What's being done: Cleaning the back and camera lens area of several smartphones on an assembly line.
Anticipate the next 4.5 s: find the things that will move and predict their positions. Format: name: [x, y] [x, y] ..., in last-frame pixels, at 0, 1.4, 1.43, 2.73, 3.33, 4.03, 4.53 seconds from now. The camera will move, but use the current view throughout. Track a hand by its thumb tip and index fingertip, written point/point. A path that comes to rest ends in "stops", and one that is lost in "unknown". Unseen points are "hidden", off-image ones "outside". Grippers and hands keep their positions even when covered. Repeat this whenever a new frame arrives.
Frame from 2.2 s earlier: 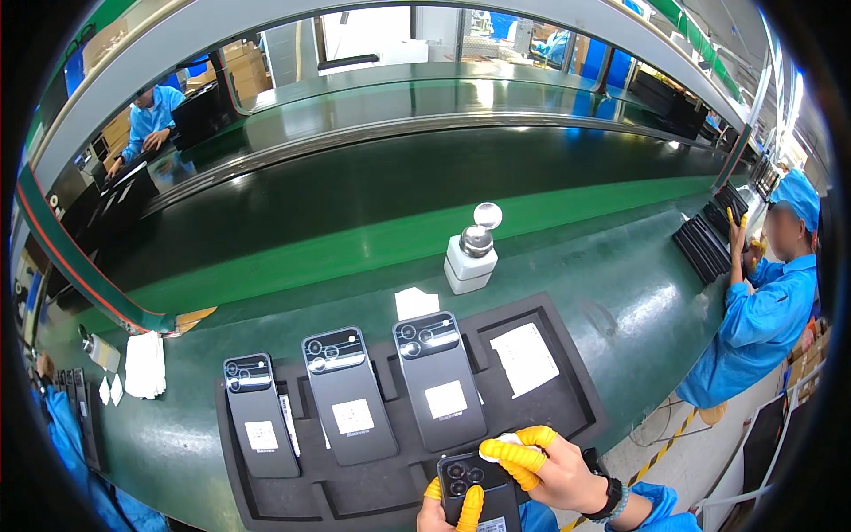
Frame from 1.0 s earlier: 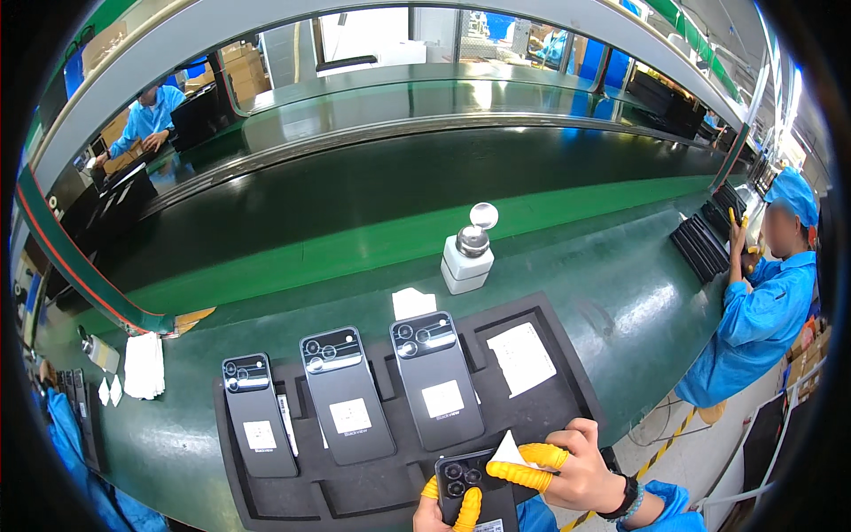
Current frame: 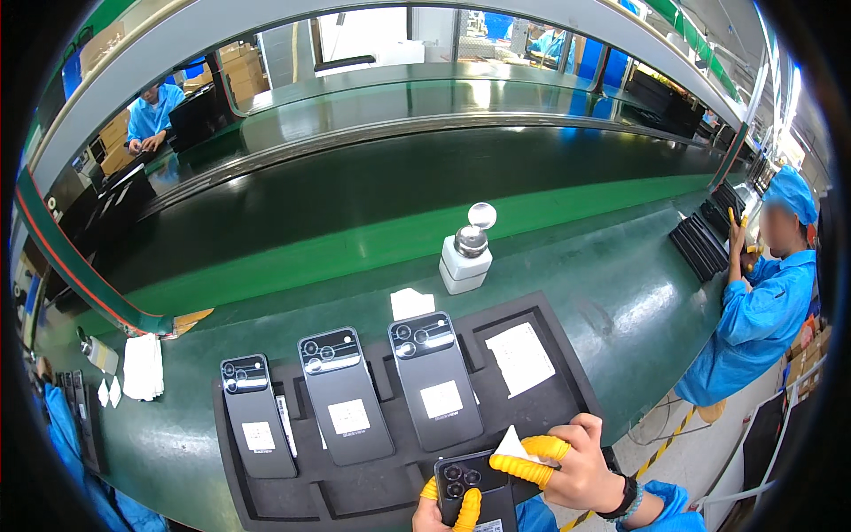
small white cleaning wipe: [512, 447] [517, 444] [517, 444] [534, 446] [501, 442] [503, 457] [529, 436]
right hand: [539, 476]/[519, 470] [539, 470]/[516, 464] [541, 468]/[519, 461] [545, 474]/[528, 462] [525, 485]/[509, 471] [529, 492]/[499, 469] [537, 468]/[526, 449]

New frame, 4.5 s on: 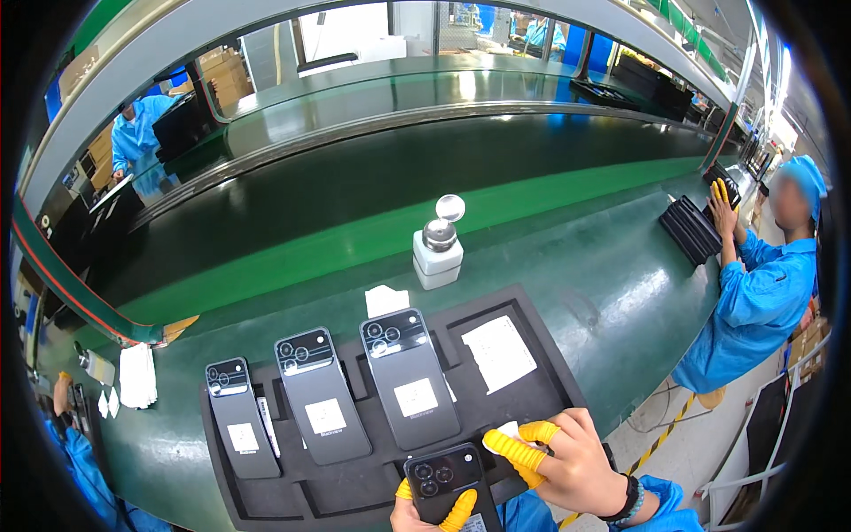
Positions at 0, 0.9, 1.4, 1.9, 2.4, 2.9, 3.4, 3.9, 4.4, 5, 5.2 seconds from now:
small white cleaning wipe: [508, 434] [506, 437] [500, 438] [502, 436] [523, 418] [505, 440] [472, 469] [469, 472] [431, 468] [477, 430] [472, 443]
left hand: [469, 493]/[433, 472] [471, 493]/[434, 469] [469, 493]/[434, 469] [470, 493]/[433, 469] [468, 492]/[433, 468] [469, 491]/[435, 468] [477, 495]/[441, 467] [480, 495]/[445, 468] [476, 497]/[444, 468] [478, 493]/[442, 463] [482, 508]/[441, 471]
right hand: [518, 467]/[504, 448] [521, 469]/[505, 450] [515, 470]/[497, 450] [512, 466]/[496, 449] [532, 452]/[515, 435] [521, 467]/[502, 453] [513, 493]/[485, 486] [500, 505]/[482, 498] [467, 497]/[438, 485] [485, 452]/[461, 438] [480, 464]/[461, 449]

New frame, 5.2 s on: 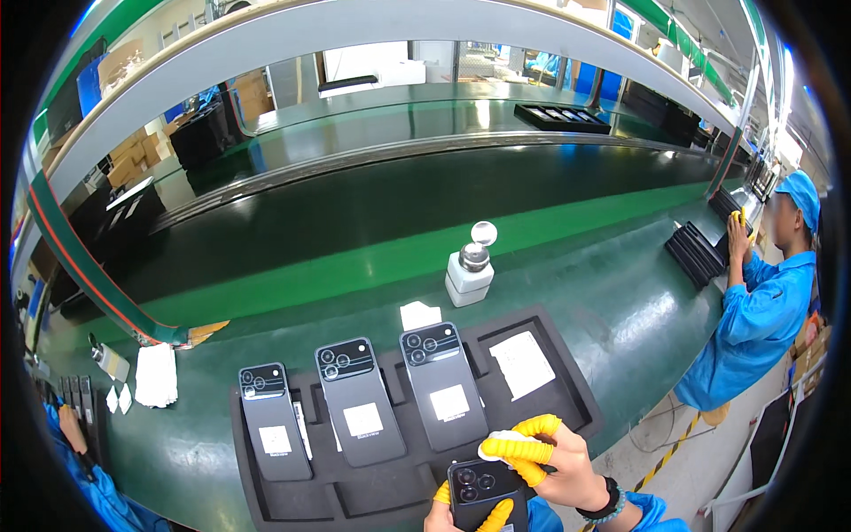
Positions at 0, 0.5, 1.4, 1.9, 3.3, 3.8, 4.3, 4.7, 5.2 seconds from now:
dark gray smartphone: [491, 512] [491, 511] [494, 510] [492, 513] [487, 522] [485, 510] [490, 508] [449, 506] [419, 497]
small white cleaning wipe: [501, 442] [495, 444] [498, 445] [495, 450] [491, 479] [501, 462] [480, 486] [505, 448] [467, 511]
left hand: [509, 503]/[469, 472] [511, 504]/[469, 473] [494, 502]/[469, 471] [482, 502]/[470, 479] [493, 528]/[456, 497] [485, 500]/[454, 476] [499, 517]/[459, 486] [446, 500]/[414, 472] [407, 492]/[380, 470]
right hand: [506, 462]/[493, 445] [501, 465]/[489, 451] [502, 465]/[488, 453] [502, 470]/[489, 457] [522, 503]/[495, 489] [538, 487]/[510, 475] [522, 519]/[496, 509] [532, 472]/[506, 458] outside

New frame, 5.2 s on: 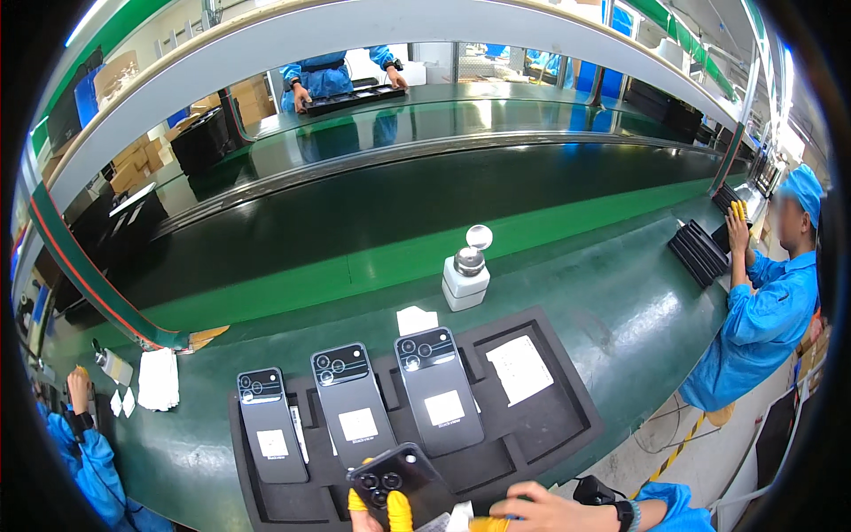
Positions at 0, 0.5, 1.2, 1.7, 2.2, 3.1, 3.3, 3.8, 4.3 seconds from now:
dark gray smartphone: [412, 503] [423, 504] [447, 524] [450, 527] [478, 531] outside outside outside outside
small white cleaning wipe: [460, 517] [433, 512] [475, 518] [478, 517] outside outside outside outside outside
left hand: [400, 498]/[374, 475] [399, 500]/[390, 473] [461, 529]/[418, 484] [419, 517]/[420, 484] [471, 530]/[445, 488] outside/[462, 501] outside/[461, 494] outside/[447, 489] outside/[449, 491]
right hand: outside outside/[426, 530] outside/[480, 529] outside/[482, 525] outside outside outside outside outside

